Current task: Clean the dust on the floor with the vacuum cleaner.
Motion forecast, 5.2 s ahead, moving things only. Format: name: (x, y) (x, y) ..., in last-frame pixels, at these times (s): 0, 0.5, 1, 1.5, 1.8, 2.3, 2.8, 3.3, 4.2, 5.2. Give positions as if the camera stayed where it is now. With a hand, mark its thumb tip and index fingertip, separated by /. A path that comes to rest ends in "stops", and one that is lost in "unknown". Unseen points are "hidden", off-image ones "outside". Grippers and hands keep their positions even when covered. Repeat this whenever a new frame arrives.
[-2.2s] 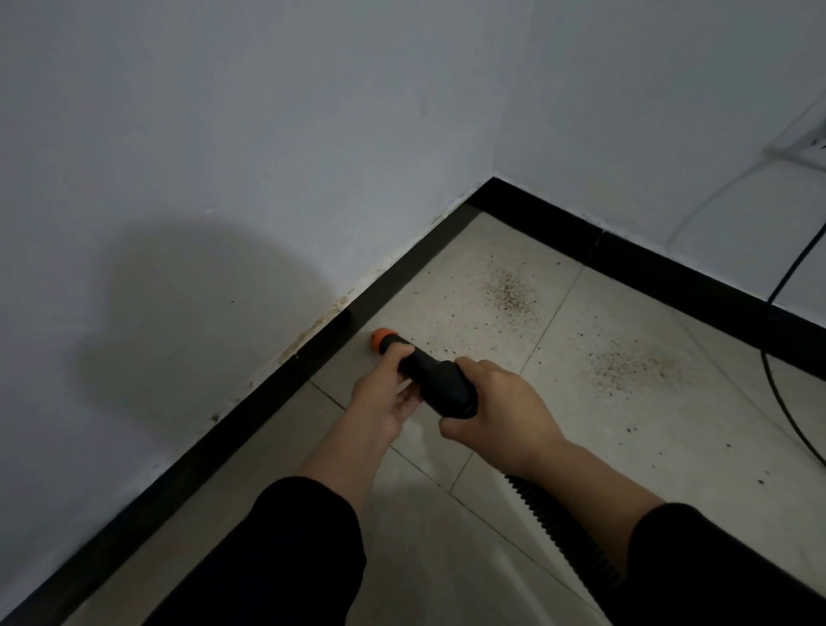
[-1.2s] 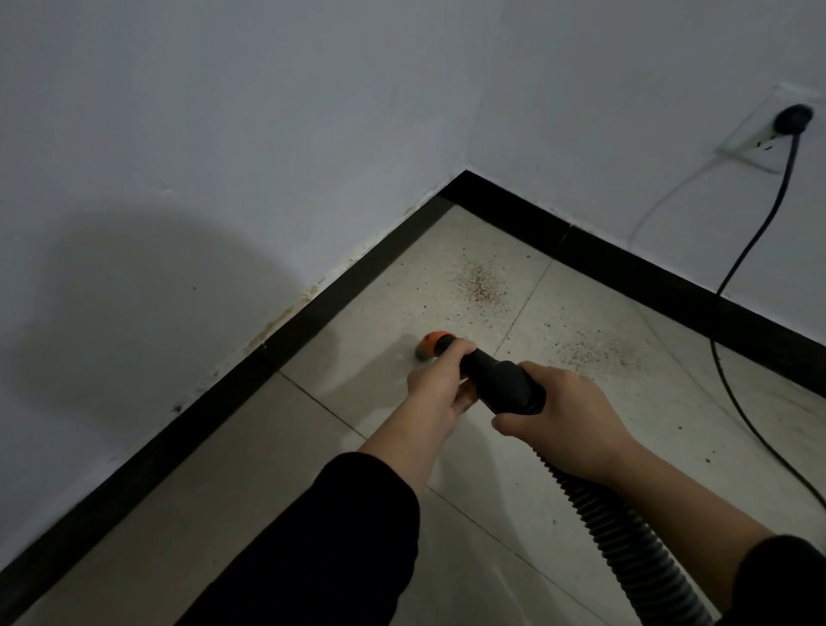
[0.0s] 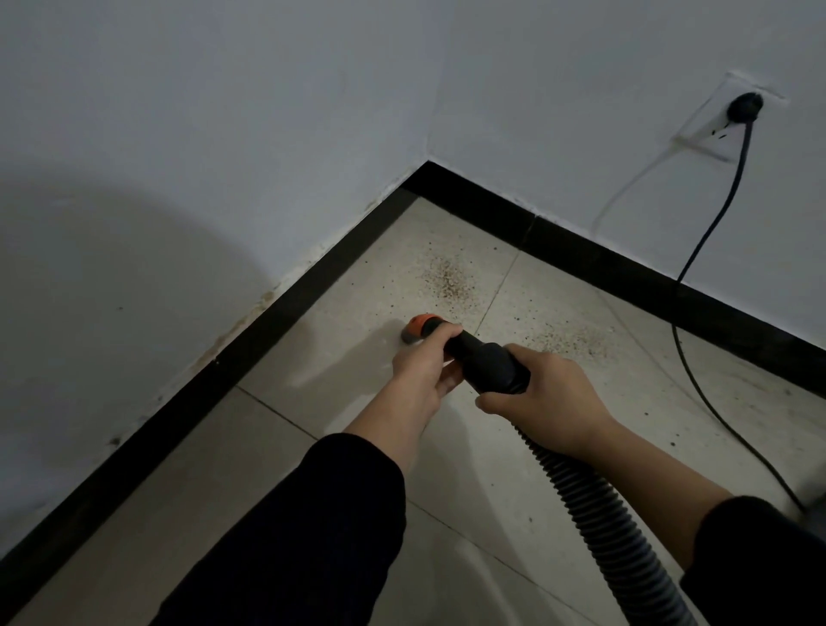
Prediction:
black vacuum hose with orange-tipped nozzle: (489, 365) (453, 352) (414, 341) (393, 335) (385, 347) (371, 376) (379, 391) (454, 375) (546, 397) (569, 392)
left hand: (464, 328)/(453, 339) (426, 317)/(416, 329) (388, 306)/(379, 317) (363, 304)/(354, 316) (356, 313)/(347, 325) (338, 341)/(325, 351) (346, 354)/(334, 364) (431, 337)/(420, 347) (529, 353)/(515, 364) (553, 347)/(540, 357)
right hand: (479, 396)/(489, 370) (441, 382)/(448, 356) (401, 367)/(409, 341) (379, 364)/(386, 338) (373, 375)/(378, 348) (359, 411)/(363, 378) (368, 428)/(373, 398) (445, 405)/(458, 385) (533, 425)/(550, 411) (555, 416)/(573, 407)

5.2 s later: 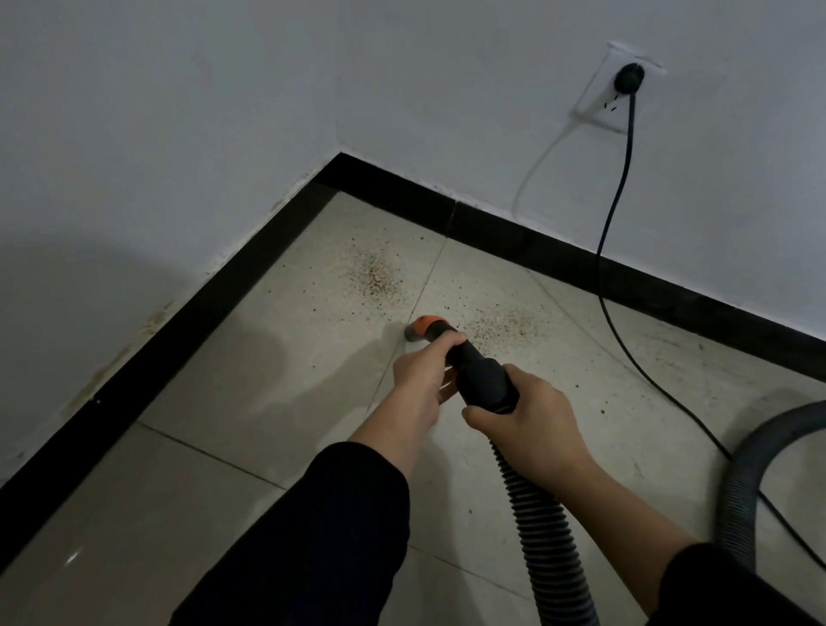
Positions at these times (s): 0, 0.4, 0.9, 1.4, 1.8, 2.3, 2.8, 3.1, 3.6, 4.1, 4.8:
black vacuum hose with orange-tipped nozzle: (484, 381) (478, 356) (462, 352) (432, 370) (412, 392) (406, 395) (414, 351) (428, 331) (459, 325) (459, 312) (431, 308)
left hand: (466, 337)/(456, 348) (462, 313)/(454, 325) (444, 311)/(435, 321) (409, 329)/(399, 338) (382, 352)/(372, 361) (381, 352)/(371, 360) (394, 310)/(380, 327) (408, 295)/(395, 311) (446, 289)/(432, 306) (447, 281)/(438, 297) (412, 275)/(403, 293)
right hand: (468, 409)/(486, 397) (461, 380)/(477, 368) (444, 377)/(461, 360) (416, 401)/(431, 384) (394, 429)/(408, 403) (390, 433)/(406, 410) (402, 378)/(417, 353) (415, 350)/(429, 330) (452, 340)/(471, 321) (453, 325)/(469, 306) (419, 324)/(437, 307)

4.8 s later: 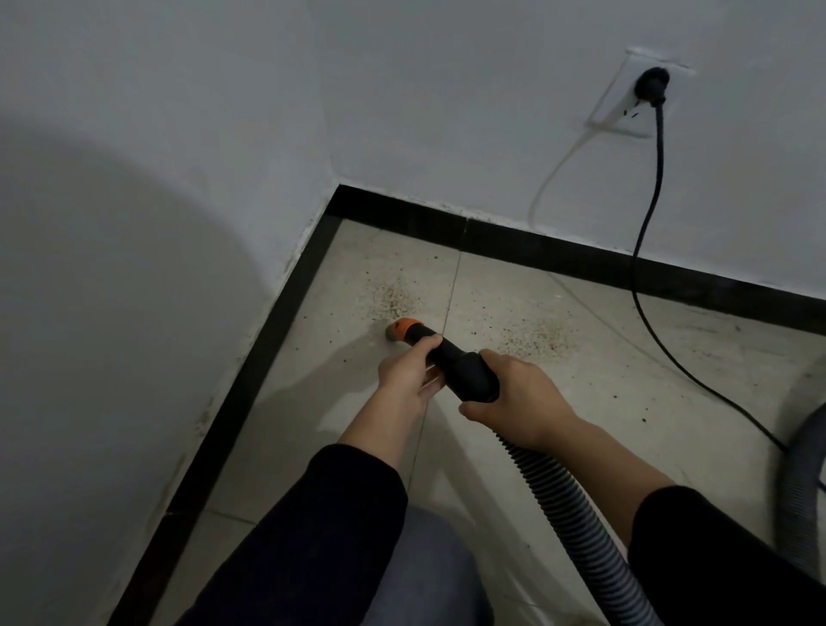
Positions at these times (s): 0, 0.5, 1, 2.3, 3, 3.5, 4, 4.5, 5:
black vacuum hose with orange-tipped nozzle: (469, 374) (455, 392) (432, 398) (358, 388) (370, 382) (407, 377) (434, 383) (436, 388) (415, 387)
left hand: (443, 339)/(434, 350) (424, 357)/(417, 367) (400, 366)/(396, 374) (328, 357)/(324, 367) (341, 349)/(338, 360) (377, 343)/(374, 353) (406, 346)/(402, 357) (401, 359)/(392, 371) (384, 356)/(377, 367)
right hand: (461, 401)/(476, 379) (444, 421)/(455, 392) (424, 430)/(429, 398) (352, 416)/(358, 383) (364, 410)/(372, 379) (398, 404)/(409, 377) (424, 412)/(436, 386) (425, 420)/(425, 389) (405, 420)/(412, 392)

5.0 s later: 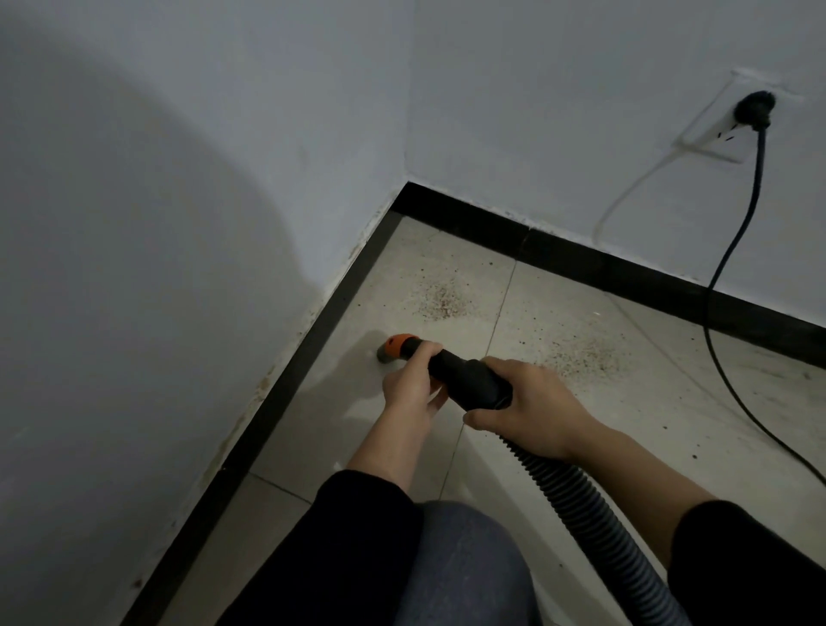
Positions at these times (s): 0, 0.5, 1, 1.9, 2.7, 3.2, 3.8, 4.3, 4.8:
black vacuum hose with orange-tipped nozzle: (474, 383) (492, 363) (510, 356) (555, 364) (538, 337) (528, 328) (507, 329) (490, 331) (468, 332)
left hand: (444, 350)/(432, 361) (476, 335)/(465, 342) (506, 325)/(485, 335) (554, 332)/(539, 342) (535, 307)/(525, 314) (520, 301)/(511, 307) (497, 300)/(482, 311) (478, 303)/(460, 313) (454, 305)/(443, 314)
right hand: (465, 413)/(473, 387) (482, 386)/(497, 364) (501, 378)/(518, 360) (541, 387)/(559, 372) (521, 356)/(537, 342) (512, 347)/(526, 332) (490, 348)/(504, 333) (473, 351)/(487, 333) (451, 353)/(461, 330)

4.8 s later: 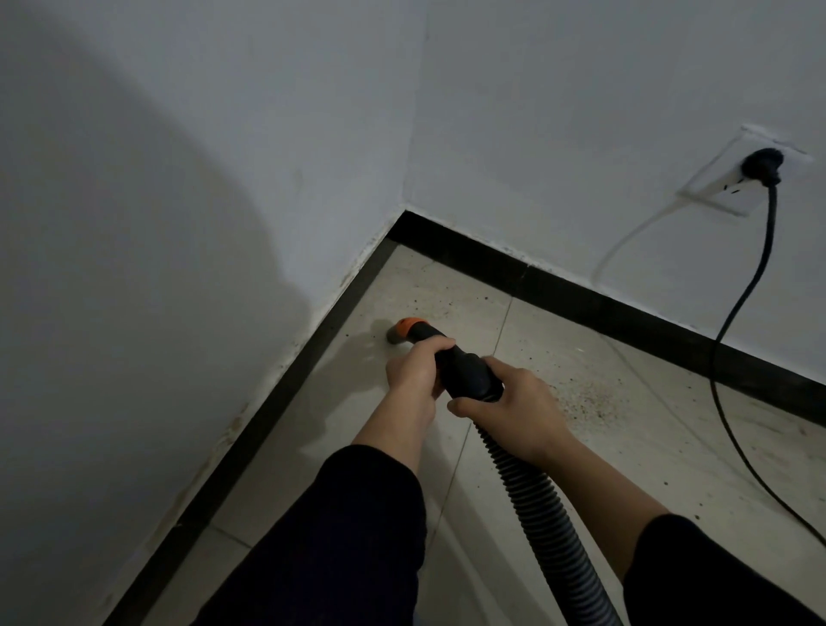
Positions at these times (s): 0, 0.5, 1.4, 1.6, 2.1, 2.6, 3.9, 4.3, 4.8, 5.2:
black vacuum hose with orange-tipped nozzle: (469, 376) (443, 374) (422, 370) (422, 364) (415, 362) (426, 374) (469, 373) (489, 374) (514, 380) (524, 386)
left hand: (454, 344)/(441, 352) (428, 344)/(417, 350) (405, 338)/(399, 343) (405, 332)/(400, 337) (401, 331)/(397, 335) (417, 342)/(416, 341) (465, 340)/(457, 343) (486, 341)/(478, 345) (513, 345)/(505, 352) (523, 351)/(514, 357)
right hand: (451, 400)/(462, 374) (424, 401)/(435, 372) (407, 396)/(418, 368) (410, 389)/(421, 362) (410, 384)/(422, 355) (420, 395)/(438, 367) (465, 390)/(481, 363) (485, 391)/(501, 367) (508, 396)/(528, 374) (518, 398)/(537, 379)

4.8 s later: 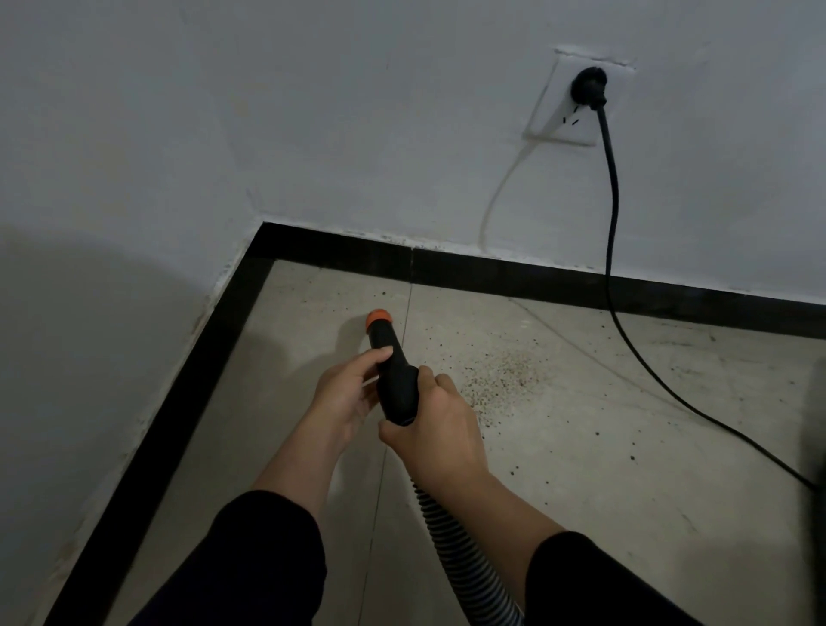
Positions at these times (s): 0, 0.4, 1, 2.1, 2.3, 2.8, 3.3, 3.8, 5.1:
black vacuum hose with orange-tipped nozzle: (398, 388) (410, 391) (416, 353) (410, 346) (398, 347) (387, 336) (378, 341) (367, 345) (340, 356)
left hand: (391, 349)/(391, 355) (403, 352)/(403, 357) (415, 317)/(410, 323) (400, 311)/(394, 314) (387, 314)/(379, 319) (376, 305)/(372, 313) (364, 312)/(362, 316) (350, 315)/(349, 320) (317, 328)/(316, 331)
right hand: (386, 413)/(407, 379) (398, 412)/(419, 381) (407, 366)/(427, 344) (384, 370)/(404, 346) (372, 373)/(391, 347) (364, 363)/(382, 345) (354, 371)/(371, 343) (341, 376)/(359, 348) (315, 391)/(329, 362)

